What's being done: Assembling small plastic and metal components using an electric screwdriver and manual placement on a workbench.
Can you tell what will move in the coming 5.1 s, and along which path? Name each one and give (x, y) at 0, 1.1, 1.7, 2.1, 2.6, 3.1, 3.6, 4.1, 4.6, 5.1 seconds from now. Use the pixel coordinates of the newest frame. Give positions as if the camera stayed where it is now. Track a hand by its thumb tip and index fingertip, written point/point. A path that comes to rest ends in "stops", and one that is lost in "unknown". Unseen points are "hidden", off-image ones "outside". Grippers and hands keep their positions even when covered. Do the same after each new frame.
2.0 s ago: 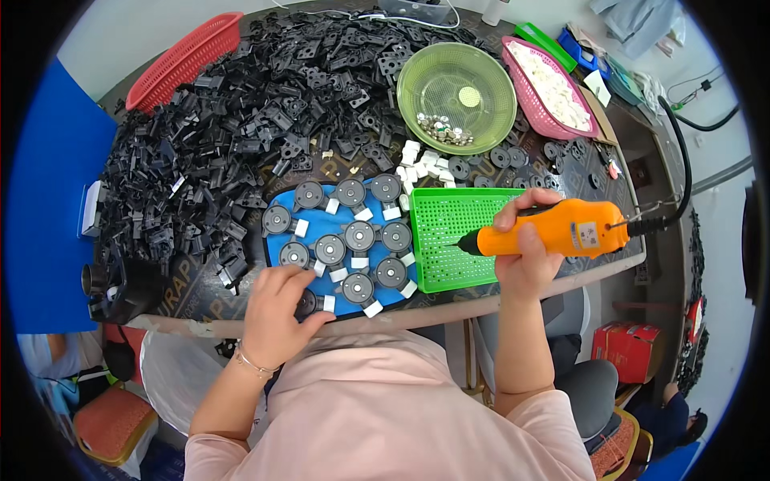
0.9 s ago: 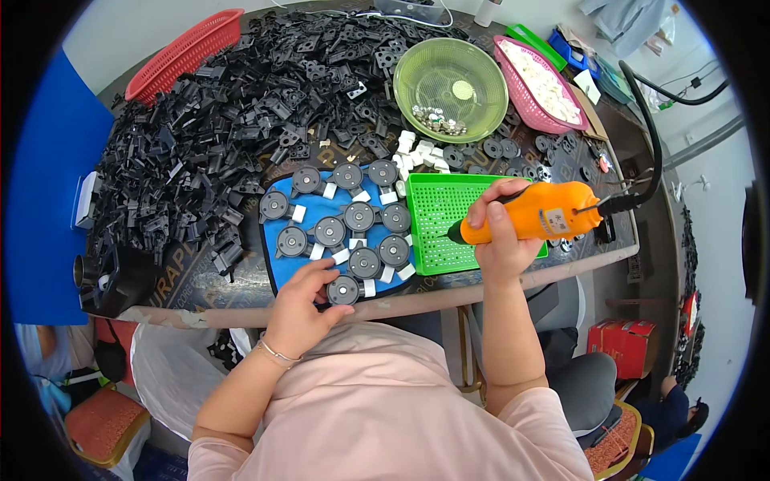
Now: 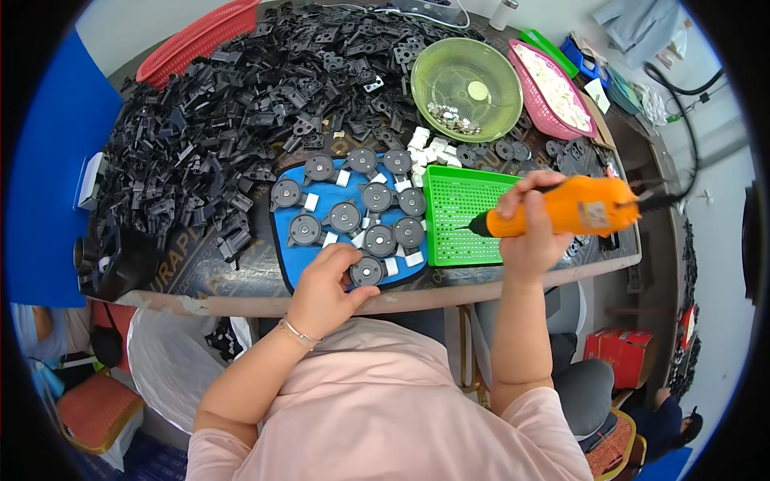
orange electric screwdriver: (559, 209) (550, 216) (544, 209) (530, 233) (458, 224) (565, 209) (545, 215) (557, 224) (468, 244) (554, 212)
right hand: (528, 192)/(541, 177) (518, 217)/(530, 188) (501, 200)/(515, 186) (480, 233)/(491, 206) (373, 244)/(388, 216) (525, 206)/(536, 181) (504, 208)/(517, 191) (526, 216)/(535, 197) (383, 259)/(400, 234) (507, 217)/(522, 182)

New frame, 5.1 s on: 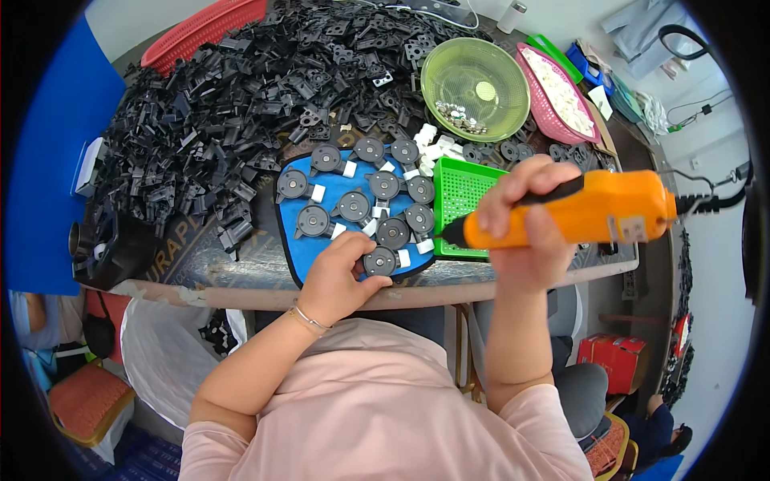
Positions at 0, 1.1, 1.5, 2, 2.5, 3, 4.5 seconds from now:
orange electric screwdriver: (565, 212) (558, 213) (449, 185) (414, 201) (560, 187) (550, 213) (453, 200)
black disc assembly with white tab: (380, 262) (415, 273) stops
black disc assembly with white tab: (314, 220) (314, 222) (332, 243) (335, 244) (334, 245) (365, 254) (365, 257)
left hand: (386, 283)/(374, 251) (325, 243)/(305, 201) (344, 263)/(330, 228) (348, 263)/(333, 231) (347, 264)/(333, 230) (374, 275)/(362, 241) (378, 273)/(365, 241)
right hand: (520, 215)/(535, 182) (525, 202)/(535, 187) (360, 207)/(376, 174) (330, 225)/(343, 201) (517, 179)/(532, 155) (512, 202)/(526, 189) (368, 219)/(387, 189)

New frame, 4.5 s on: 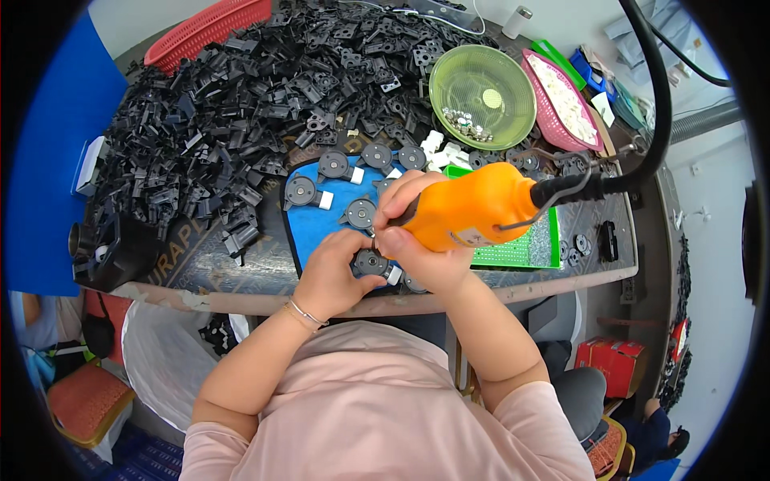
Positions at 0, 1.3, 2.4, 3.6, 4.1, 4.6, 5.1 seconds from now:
orange electric screwdriver: (463, 212) (565, 225) (535, 226) (567, 220) (565, 219) (483, 213) (455, 198)
black disc assembly with white tab: (371, 263) (373, 262) (374, 265) (389, 272) stops
black disc assembly with white tab: (301, 191) (301, 191) (301, 191) (360, 260) stops
left hand: (383, 279)/(371, 248) (379, 282)/(369, 247) (386, 287)/(373, 249) (356, 289)/(369, 241) (361, 286)/(357, 234) (368, 278)/(362, 239) (367, 277)/(361, 238)
right hand: (378, 229)/(398, 199) (531, 220)/(541, 195) (504, 250)/(506, 199) (533, 209)/(547, 196) (533, 205)/(545, 194) (398, 222)/(419, 198) (378, 220)/(391, 189)

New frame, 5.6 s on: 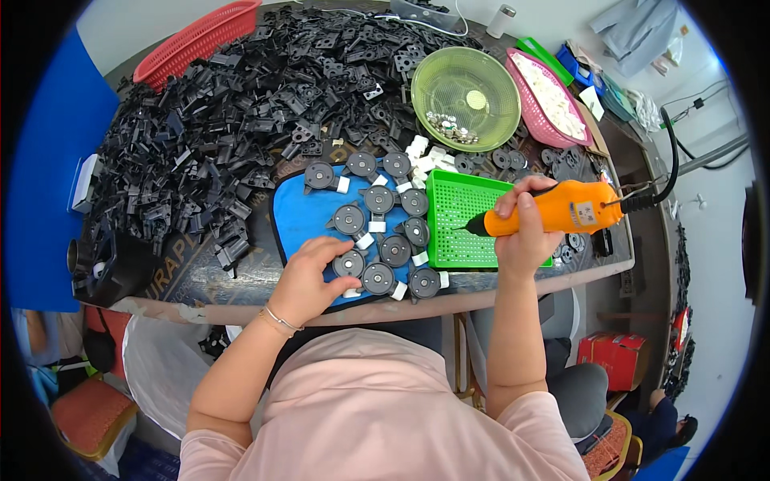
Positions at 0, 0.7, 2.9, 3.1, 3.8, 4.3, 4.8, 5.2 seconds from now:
orange electric screwdriver: (551, 210) (540, 206) (531, 192) (533, 193) (552, 198) (447, 230) (466, 227) (475, 237)
black disc assembly with white tab: (349, 265) (347, 264) (347, 265) (347, 266) (343, 266) (338, 269) (334, 267) (331, 271)
left hand: (356, 286)/(350, 246) (358, 286)/(350, 247) (358, 285)/(351, 247) (358, 285)/(351, 247) (358, 285)/(351, 245) (360, 285)/(352, 246) (361, 287)/(354, 245) (357, 283)/(350, 269)
right hand: (520, 197)/(537, 179) (505, 192)/(523, 181) (491, 180)/(507, 167) (493, 181)/(508, 167) (519, 182)/(533, 166) (365, 247)/(380, 223) (391, 241)/(406, 214) (413, 249)/(428, 214)

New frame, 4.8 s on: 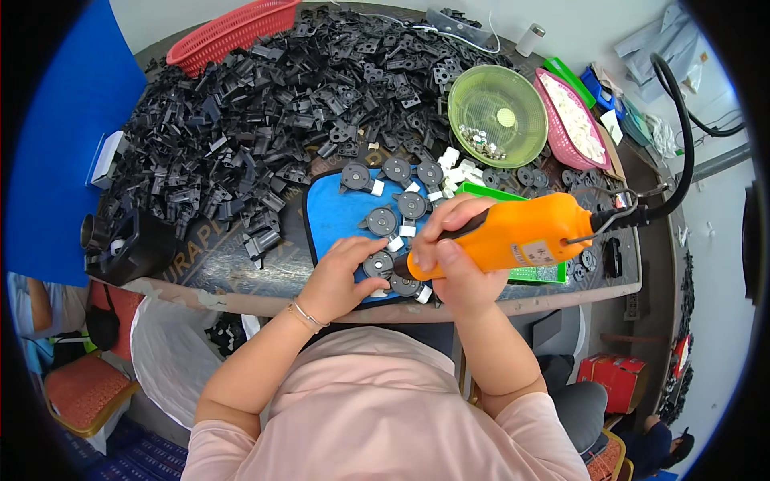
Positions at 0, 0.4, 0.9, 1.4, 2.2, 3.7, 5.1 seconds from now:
orange electric screwdriver: (503, 237) (511, 260) (505, 284) (499, 262) (474, 241) (454, 237) (678, 207)
black bracket with white tab: (366, 183) (366, 183) (366, 183) (366, 183) (366, 183) (366, 183) (382, 202)
left hand: (386, 288)/(383, 247) (383, 284)/(378, 269) (386, 286)/(375, 279) (385, 291)/(375, 249) (379, 291)/(380, 268) (382, 285)/(378, 249) (360, 210)/(358, 183)
right hand: (434, 244)/(449, 220) (458, 252)/(472, 222) (448, 268)/(460, 239) (431, 255)/(447, 226) (419, 246)/(435, 222) (395, 251)/(412, 233) (555, 199)/(573, 185)

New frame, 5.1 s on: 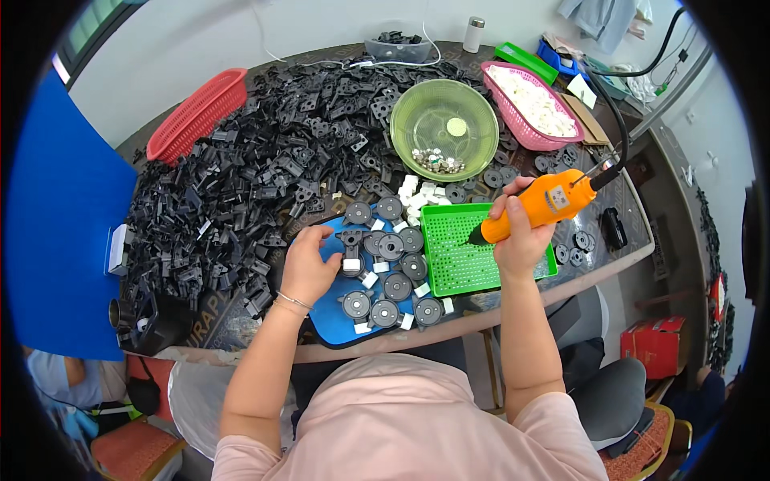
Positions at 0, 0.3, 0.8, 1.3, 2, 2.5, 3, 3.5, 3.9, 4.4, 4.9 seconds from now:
orange electric screwdriver: (538, 204) (545, 200) (601, 146) (549, 227) stops
black bracket with white tab: (351, 247) (352, 245) (348, 239) (312, 264) (317, 303) (320, 302) (307, 314) (273, 316) (272, 320) (284, 325) (279, 322)
black plastic disc: (391, 248) (391, 248) (391, 248) (391, 248) (392, 247) (391, 243) (338, 279) (323, 266) (323, 254) (323, 254) (330, 252)
small silver metal insert: hidden hidden hidden hidden hidden hidden (328, 300) (334, 300) (335, 303) (306, 313) (307, 314)
left hand: (337, 257)/(330, 234) (347, 259)/(340, 229) (351, 247)/(343, 221) (324, 269)/(315, 247) (344, 302)/(331, 277) (347, 301)/(333, 274) (336, 315)/(320, 288) (305, 320)/(288, 294) (307, 321)/(290, 296) (322, 326)/(307, 299) (314, 324)/(302, 300)
right hand: (509, 200)/(526, 178) (513, 198)/(527, 180) (538, 142)/(552, 133) (423, 241)/(429, 220) (396, 254)/(398, 236) (395, 240)/(398, 230) (344, 276)/(343, 266) (331, 268)/(327, 257) (342, 302)/(339, 293) (318, 315)/(317, 306) (339, 272)/(328, 245)

